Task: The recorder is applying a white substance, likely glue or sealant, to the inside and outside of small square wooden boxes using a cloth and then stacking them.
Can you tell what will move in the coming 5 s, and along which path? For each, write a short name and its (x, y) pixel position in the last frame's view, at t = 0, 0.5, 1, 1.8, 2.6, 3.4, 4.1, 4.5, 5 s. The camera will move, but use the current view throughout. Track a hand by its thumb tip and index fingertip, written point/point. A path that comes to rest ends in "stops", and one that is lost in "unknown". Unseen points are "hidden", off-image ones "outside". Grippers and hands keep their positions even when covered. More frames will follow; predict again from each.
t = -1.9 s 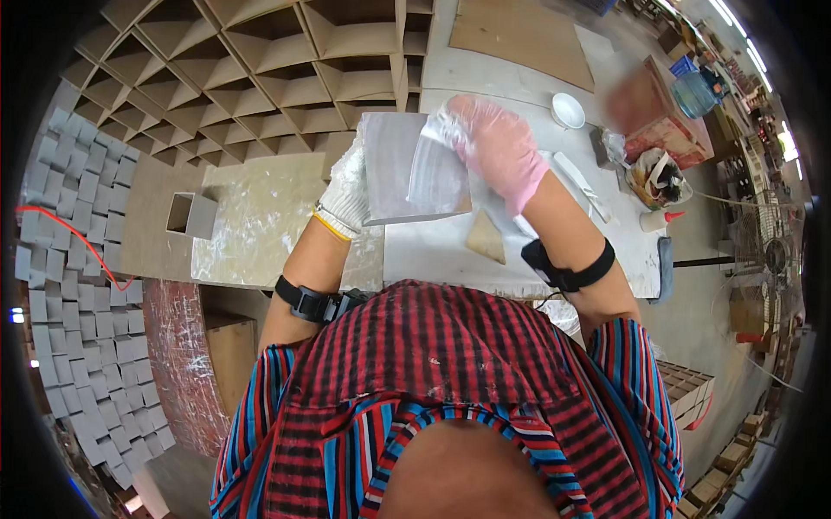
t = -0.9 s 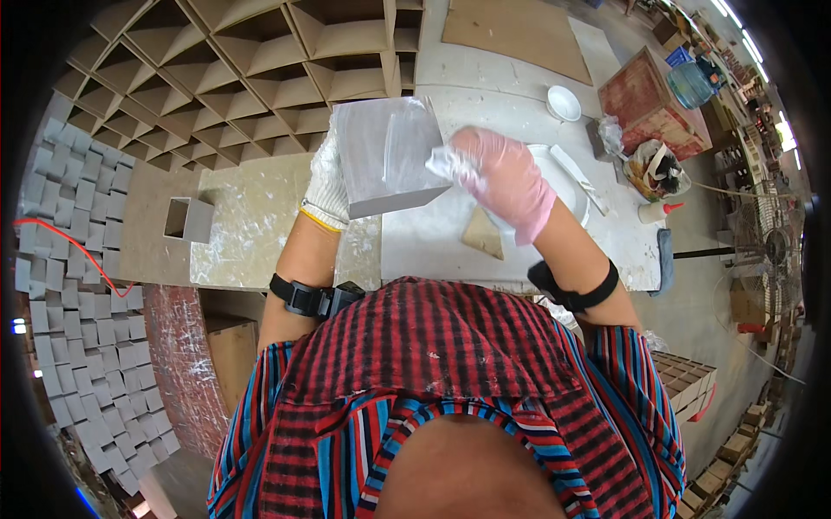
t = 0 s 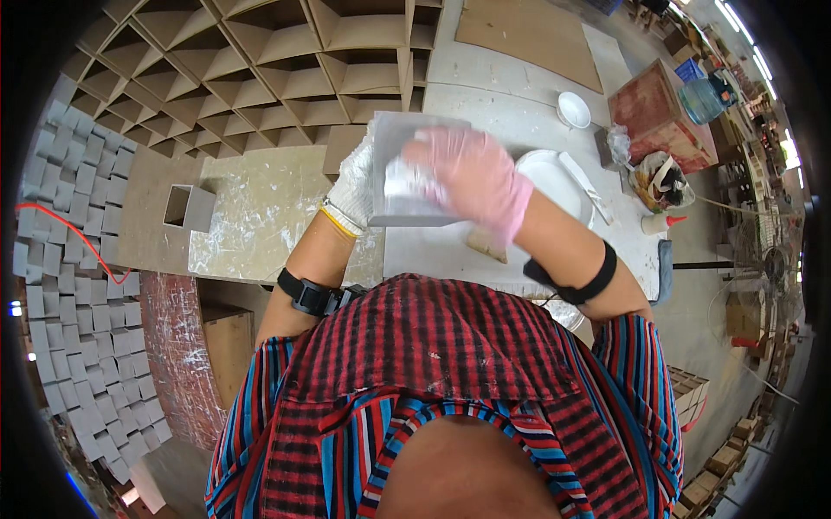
square wooden box with white coating: (405, 162) (434, 185) (408, 170) (422, 185) (421, 180) (427, 182) (411, 156) (417, 166) (392, 132)
white cloth: (413, 180) (407, 102) (442, 158) (462, 96) (475, 92) (423, 109) (492, 81) (486, 115) (444, 124)
left hand: (381, 121)/(415, 126) (397, 136)/(423, 144) (362, 122)/(397, 127) (372, 138)/(408, 143) (368, 129)/(405, 136) (376, 129)/(409, 134) (366, 131)/(390, 127) (386, 145)/(413, 138) (353, 124)/(388, 111)
right hand: (412, 184)/(405, 153) (412, 116)/(407, 89) (444, 163)/(449, 145) (456, 102)/(459, 75) (467, 102)/(472, 82) (425, 135)/(419, 105) (489, 70)/(476, 74) (487, 86)/(464, 99) (445, 125)/(458, 114)

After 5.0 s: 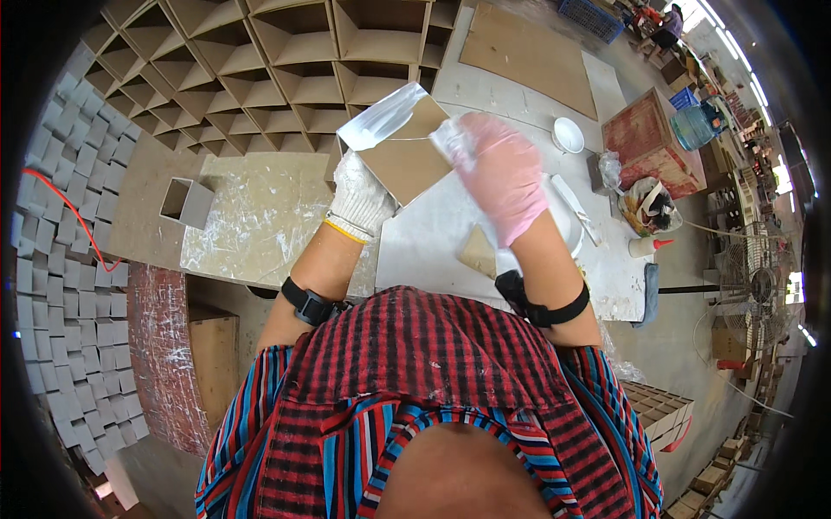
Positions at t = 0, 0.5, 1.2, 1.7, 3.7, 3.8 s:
square wooden box with white coating: (400, 145) (405, 136) (424, 168) (407, 172) (406, 168) (402, 166)
white cloth: (452, 141) (409, 193) (472, 111) (429, 178) (458, 153) (452, 172)
left hand: (363, 135)/(397, 125) (373, 127)/(398, 118) (398, 140)/(426, 136) (403, 153)/(424, 146) (379, 147)/(400, 145) (372, 141)/(398, 139)
right hand: (453, 142)/(465, 133) (417, 178)/(430, 158) (472, 119)/(475, 98) (433, 193)/(420, 173) (466, 168)/(462, 144) (463, 179)/(456, 157)

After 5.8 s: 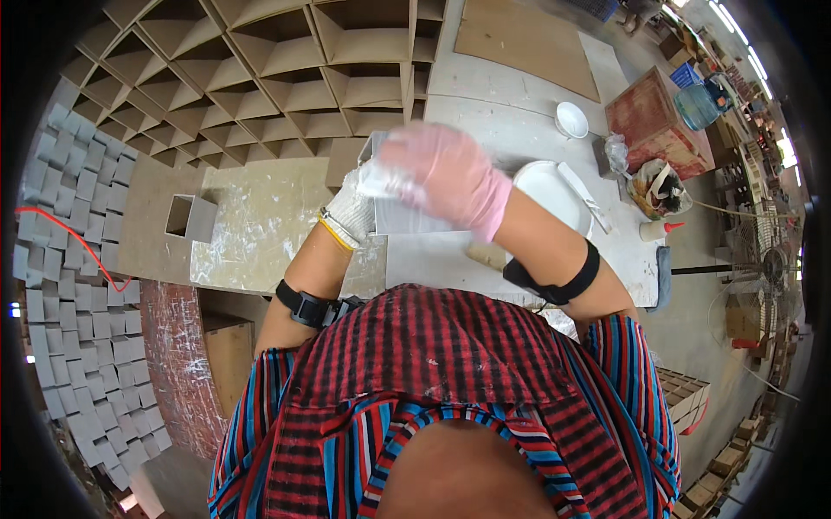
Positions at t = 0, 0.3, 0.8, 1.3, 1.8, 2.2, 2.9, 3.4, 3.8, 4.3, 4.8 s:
square wooden box with white coating: (409, 201) (415, 185) (415, 192) (416, 191) (406, 190) (397, 171) (396, 173) (387, 167) (394, 173) (403, 182) (397, 181)
white cloth: (387, 182) (445, 104) (452, 118) (418, 138) (403, 164) (409, 250) (443, 152) (451, 174) (460, 145) (440, 122) (388, 193)
left hand: (397, 164)/(413, 160) (388, 169)/(402, 165) (384, 164)/(405, 164) (383, 162)/(401, 162) (392, 158)/(409, 155) (366, 149)/(394, 143) (357, 146)/(386, 134) (348, 138)/(377, 128) (352, 133)/(384, 127) (351, 138)/(388, 136) (353, 138)/(392, 134)
right hand: (401, 159)/(390, 129) (445, 113)/(444, 91) (461, 119)/(458, 97) (423, 147)/(421, 124) (409, 176)/(394, 150) (433, 239)/(406, 225) (450, 163)/(446, 134) (452, 177)/(446, 159) (461, 154)/(462, 132) (456, 128)/(454, 114) (413, 181)/(400, 177)

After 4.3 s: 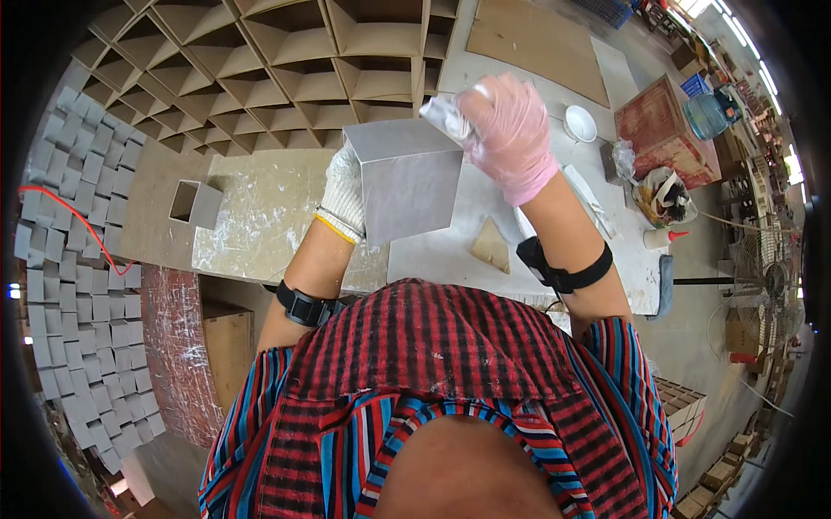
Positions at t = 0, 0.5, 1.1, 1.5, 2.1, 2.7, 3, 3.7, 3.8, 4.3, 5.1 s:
square wooden box with white coating: (406, 178) (401, 176) (403, 179) (418, 188) (409, 191) (409, 144) (378, 154) (334, 159) (328, 162) (316, 167) (317, 187)
white cloth: (447, 118) (391, 186) (454, 92) (431, 117) (427, 130) (503, 126) (462, 142) (332, 210) (334, 228) (337, 168) (353, 155)
left hand: (357, 131)/(394, 130) (358, 131)/(398, 128) (363, 147)/(394, 140) (377, 157)/(407, 157) (370, 163)/(398, 160) (400, 187)/(400, 146) (363, 149)/(376, 135) (297, 143)/(331, 131) (289, 142)/(321, 129) (279, 146)/(308, 135) (270, 173)/(298, 163)
right hand: (462, 125)/(460, 110) (416, 176)/(403, 171) (440, 94)/(451, 83) (437, 122)/(435, 97) (428, 136)/(427, 114) (494, 97)/(477, 113) (436, 135)/(439, 121) (354, 206)/(333, 191) (350, 215)/(328, 202) (344, 184)/(324, 174) (359, 163)/(351, 140)

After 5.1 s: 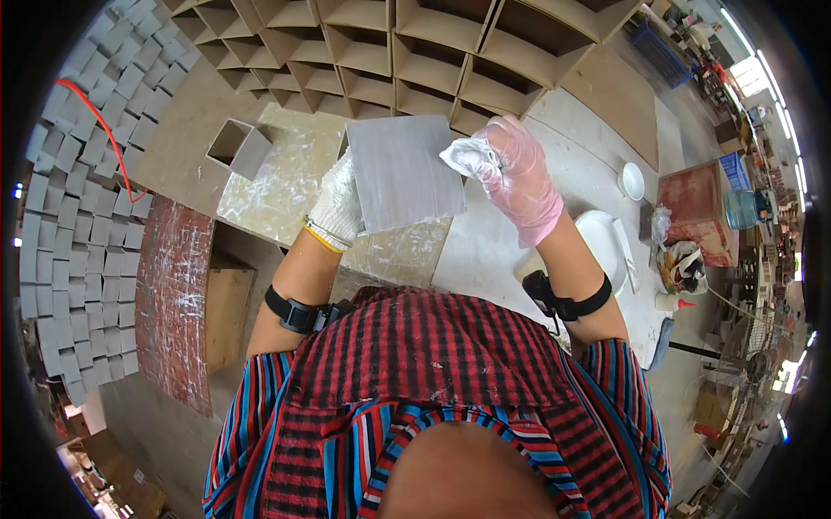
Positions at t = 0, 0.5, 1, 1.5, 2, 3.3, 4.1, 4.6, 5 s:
square wooden box with white coating: (405, 173) (389, 182) (365, 160) (400, 203) (391, 213) (429, 219) (393, 221) (401, 212) (399, 202)
white cloth: (470, 158) (477, 150) (492, 193) (493, 176) (466, 158) (447, 182) (371, 197) (383, 162) (407, 148)
left hand: (360, 142)/(390, 141) (338, 158)/(368, 151) (368, 212)/(371, 178) (357, 200)/(366, 179) (332, 191)/(365, 176) (378, 171)/(415, 178) (368, 159)/(399, 162) (357, 158)/(393, 159) unknown
right hand: (470, 168)/(475, 144) (471, 147)/(463, 136) (493, 180)/(480, 171) (492, 171)/(496, 154) (465, 162)/(472, 141) (449, 176)/(447, 148) (381, 180)/(374, 154) (390, 168)/(384, 144) (407, 167)/(405, 145)

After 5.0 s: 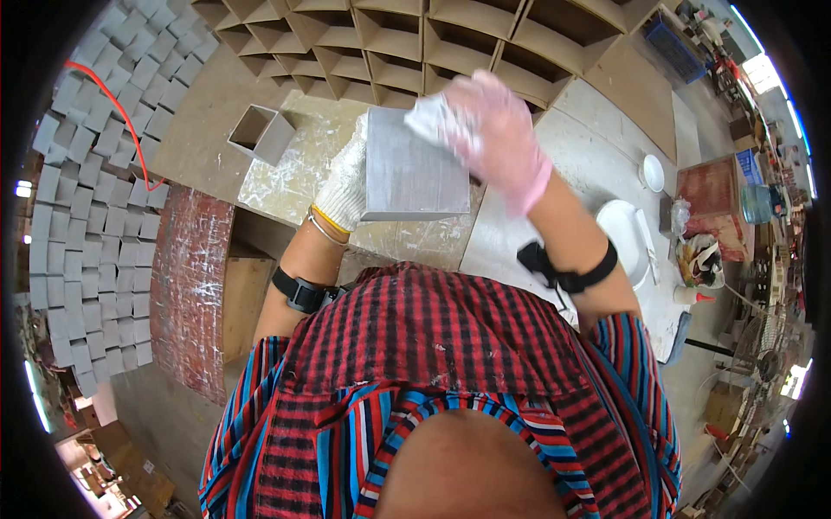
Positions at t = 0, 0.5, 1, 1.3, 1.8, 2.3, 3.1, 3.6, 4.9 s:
square wooden box with white coating: (427, 182) (424, 168) (424, 160) (410, 152) (414, 152) (422, 153) (429, 186) (399, 179) (301, 174)
white cloth: (439, 125) (449, 129) (469, 119) (466, 209) (491, 149) (428, 226) (408, 156) (426, 229) (486, 180)
right hand: (438, 144)/(436, 122) (445, 141)/(439, 125) (458, 137)/(461, 114) (471, 199)/(461, 177) (486, 163)/(482, 145) (430, 208)/(421, 191) (420, 159)/(408, 132) (434, 205)/(423, 176) (482, 171)/(473, 166)

